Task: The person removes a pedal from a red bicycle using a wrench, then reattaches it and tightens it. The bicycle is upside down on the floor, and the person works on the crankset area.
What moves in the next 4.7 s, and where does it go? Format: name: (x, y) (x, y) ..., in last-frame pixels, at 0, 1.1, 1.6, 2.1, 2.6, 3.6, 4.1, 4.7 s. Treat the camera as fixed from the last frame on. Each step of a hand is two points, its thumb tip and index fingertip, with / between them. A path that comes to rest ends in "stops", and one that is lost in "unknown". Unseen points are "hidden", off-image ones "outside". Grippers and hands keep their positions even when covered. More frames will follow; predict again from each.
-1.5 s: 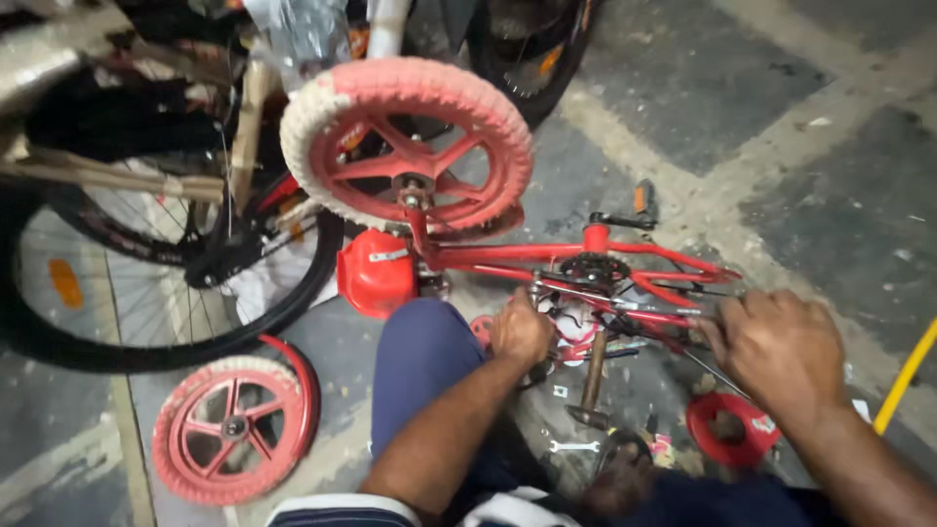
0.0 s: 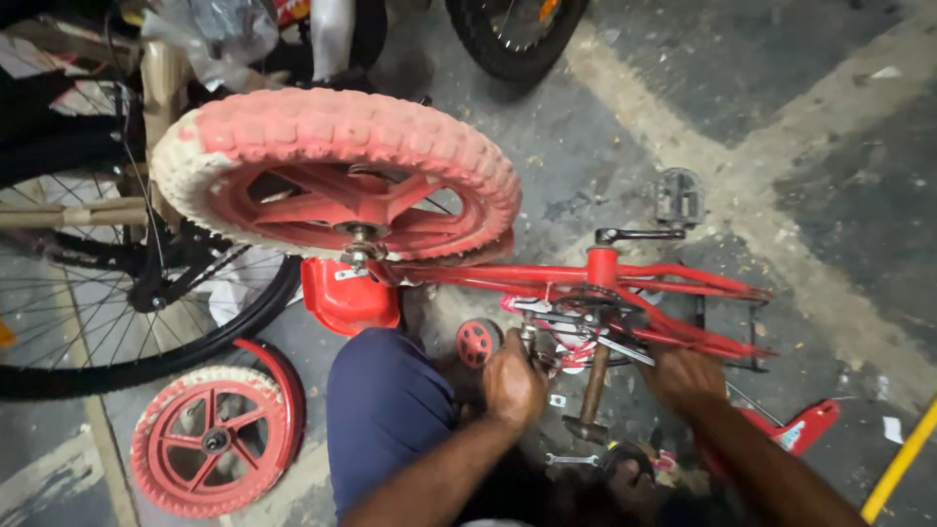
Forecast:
silver wrench: (618, 347) hidden (621, 313) hidden hidden hidden (547, 295) hidden
bare metal pedal spindle: (529, 337) (549, 317) (563, 310) (573, 309) (571, 306) hidden hidden hidden
left hand: (534, 363)/(522, 347) (561, 333)/(556, 300) (573, 332)/(568, 303) (582, 336)/(580, 304) (587, 311)/(575, 268) (577, 302)/(582, 270) (566, 310)/(562, 267) (527, 326)/(510, 303)
right hand: (633, 364)/(649, 341) (550, 365)/(551, 357) (693, 339)/(670, 303) (610, 325)/(619, 329) (625, 326)/(650, 301) (530, 284)/(545, 239) (450, 249)/(458, 224) (347, 226)/(375, 264)

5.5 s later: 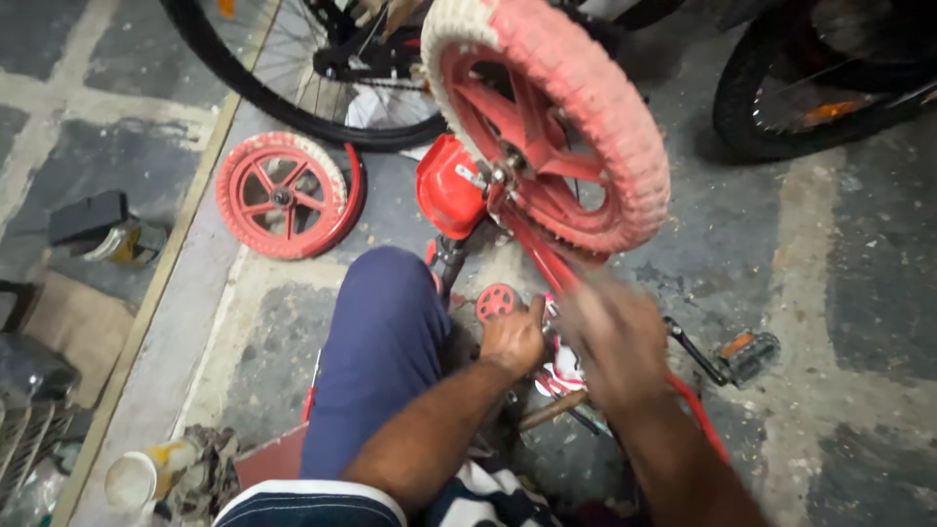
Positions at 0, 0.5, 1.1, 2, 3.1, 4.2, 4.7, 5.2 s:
red children's bicycle: (545, 256) (563, 275) stops
silver wrench: hidden (595, 367) (601, 396) (612, 409) (576, 378) (570, 380) (523, 401) (533, 400)
bare metal pedal spindle: hidden hidden hidden hidden (558, 338) (558, 338) (560, 336) (561, 422)
black pedal with orange reflector on crank arm: (748, 356) (748, 356) (748, 356) (748, 356) (748, 356) (748, 356) (748, 356) (683, 321)
left hand: (536, 315)/(541, 299) (542, 326)/(550, 296) (565, 363)/(574, 314) (571, 361)/(573, 322) (554, 354)/(542, 334) (574, 353)/(578, 318) (572, 364)/(574, 326) (599, 417)/(626, 354)
right hand: (563, 318)/(567, 302) (684, 513)/(677, 490) outside/(653, 476) outside/(687, 505) (563, 378)/(574, 370) (569, 389)/(575, 374) (517, 399)/(516, 382) (572, 370)/(593, 365)

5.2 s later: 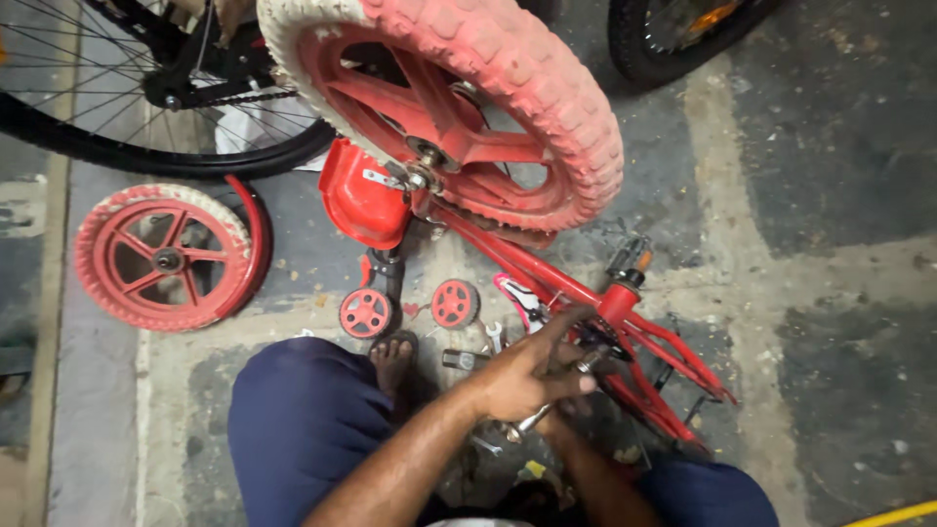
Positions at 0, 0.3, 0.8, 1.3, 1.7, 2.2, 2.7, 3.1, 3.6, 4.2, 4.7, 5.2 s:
red children's bicycle: (505, 256) (505, 256) (505, 256) (505, 256) (505, 256) (505, 256) (505, 256) (505, 256) (527, 256) stops
silver wrench: (511, 381) (517, 378) (526, 373) (535, 350) (542, 330) hidden hidden hidden hidden hidden hidden (579, 362)
bare metal pedal spindle: (549, 404) (558, 405) (529, 315) (519, 314) (516, 313) hidden hidden hidden hidden hidden hidden hidden
black pedal with orange reflector on crank arm: (631, 261) (628, 257) (682, 277) (705, 278) (705, 278) (687, 280) (688, 280) (688, 280) (719, 288) (732, 285) stops
left hand: (585, 386)/(590, 313) (593, 391)/(597, 310) (540, 332)/(539, 293) (531, 328)/(518, 311) (527, 325)/(516, 301) (573, 338)/(544, 282) (571, 340)/(539, 283) (573, 342)/(540, 284) (590, 335)/(562, 298) (582, 327)/(552, 292) (586, 332)/(551, 296) (585, 334)/(554, 300)
right hand: (541, 341)/(559, 328) (585, 360)/(605, 365) (513, 377)/(502, 364) (552, 389)/(544, 384) (547, 352)/(541, 343) (545, 339)/(538, 319) (501, 323)/(512, 287) (519, 323)/(515, 297) (541, 316)/(535, 305) (585, 338)/(545, 324) (623, 332)/(552, 324) (604, 335)/(579, 342)

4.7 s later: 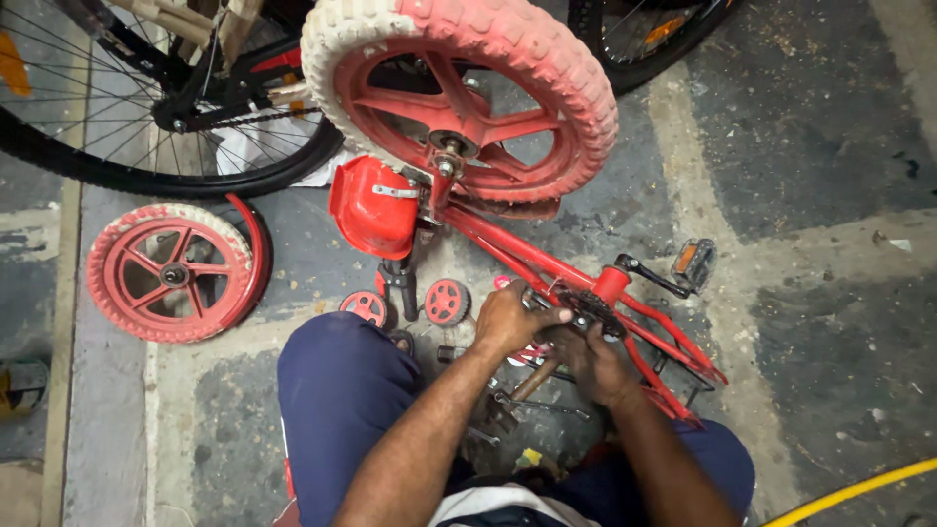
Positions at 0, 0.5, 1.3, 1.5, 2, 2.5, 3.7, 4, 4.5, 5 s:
silver wrench: hidden (566, 349) (572, 355) (567, 352) (566, 337) (579, 316) hidden hidden hidden hidden
black pedal with orange reflector on crank arm: (693, 262) (697, 261) (697, 267) (700, 265) (679, 274) (704, 252) (719, 251) (713, 245) (724, 260) (722, 295)
left hand: (568, 317)/(535, 287) (567, 318)/(538, 292) (560, 327)/(537, 303) (541, 337)/(538, 308) (570, 332)/(556, 297) (572, 323)/(557, 297) (571, 367)/(592, 341) (580, 373)/(586, 354) (587, 372)/(583, 371) (474, 266)/(467, 266)
right hand: (601, 314)/(538, 314) (587, 321)/(565, 331) (571, 356)/(576, 361) (573, 366)/(578, 358) (576, 356)/(579, 365) (576, 338)/(594, 348) (679, 315)/(688, 277) (656, 276)/(670, 270) (658, 301)/(672, 300) (649, 315)/(663, 311)

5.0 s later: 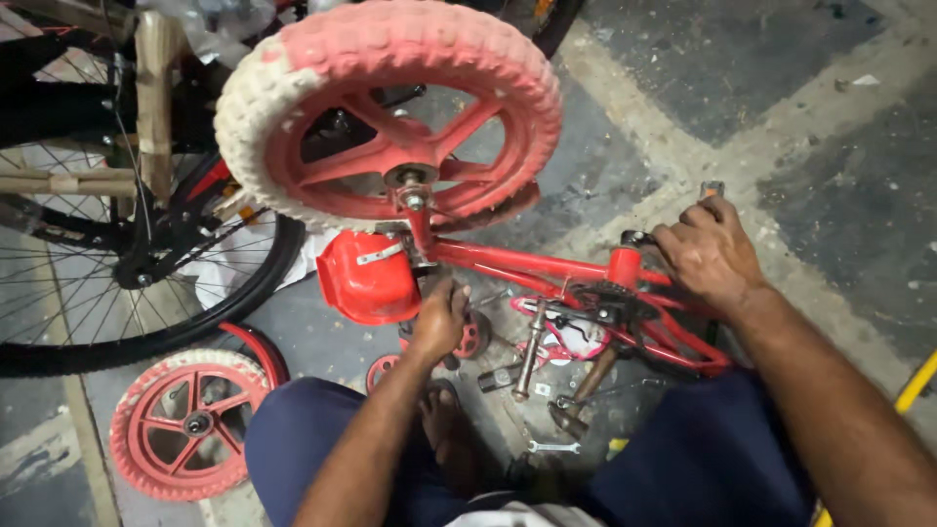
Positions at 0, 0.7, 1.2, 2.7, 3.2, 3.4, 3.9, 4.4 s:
silver wrench: hidden hidden (624, 331) hidden hidden hidden (652, 369) (656, 373)
bare metal pedal spindle: (530, 351) (530, 351) (550, 370) hidden hidden hidden (561, 380) (583, 379)
black pedal with orange reflector on crank arm: (712, 198) (653, 193) stops
left hand: (469, 283)/(463, 286) (565, 337)/(553, 320) (596, 342)/(588, 295) (618, 345)/(602, 323) (620, 348)/(600, 341) (620, 336)/(613, 349) (607, 362)/(583, 317) (621, 375)/(589, 321)
right hand: (655, 251)/(666, 241) (593, 393)/(600, 372) (644, 329)/(653, 327) (517, 315)/(526, 315) (502, 327)/(520, 337) (493, 338)/(506, 337) (681, 354)/(676, 348) (689, 363)/(672, 349)

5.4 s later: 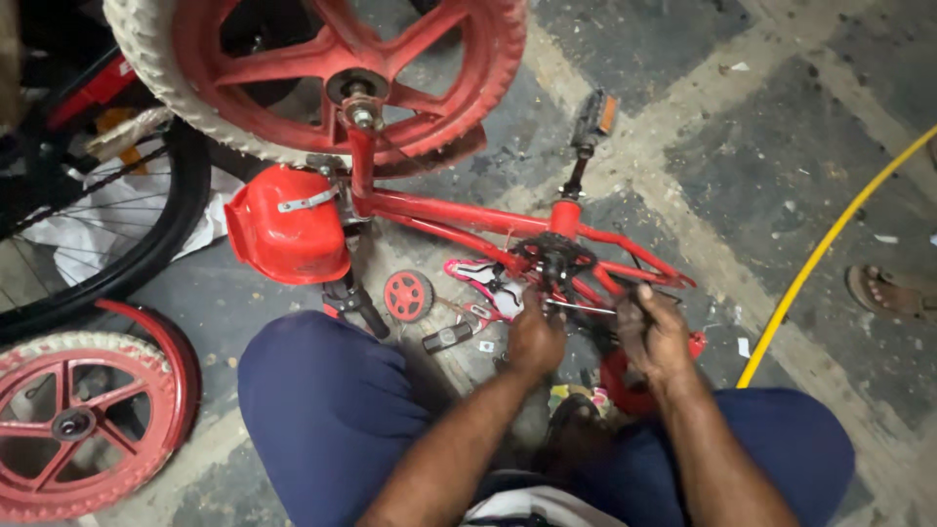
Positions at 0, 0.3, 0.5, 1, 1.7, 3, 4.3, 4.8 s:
red children's bicycle: (451, 214) (448, 216) (433, 210) (436, 208) (435, 212) (420, 203) stops
silver wrench: (589, 307) (586, 308) (583, 299) (583, 293) (575, 289) hidden hidden hidden
black pedal with orange reflector on crank arm: (596, 117) (596, 117) (596, 117) (596, 117) (548, 87) (499, 71) (502, 79) (502, 79)
left hand: (561, 314)/(534, 285) (562, 314)/(545, 288) (563, 309)/(548, 290) (557, 302)/(543, 282) (559, 301)/(539, 280) (592, 280)/(576, 255) (572, 269)/(556, 271) (572, 286)/(554, 278)
right hand: (637, 284)/(632, 297) (620, 294)/(631, 319) (615, 284)/(630, 312) (638, 258)/(620, 272) (590, 248)/(605, 275) (547, 248)/(576, 258) (415, 301)/(403, 208) (486, 280)/(483, 252)

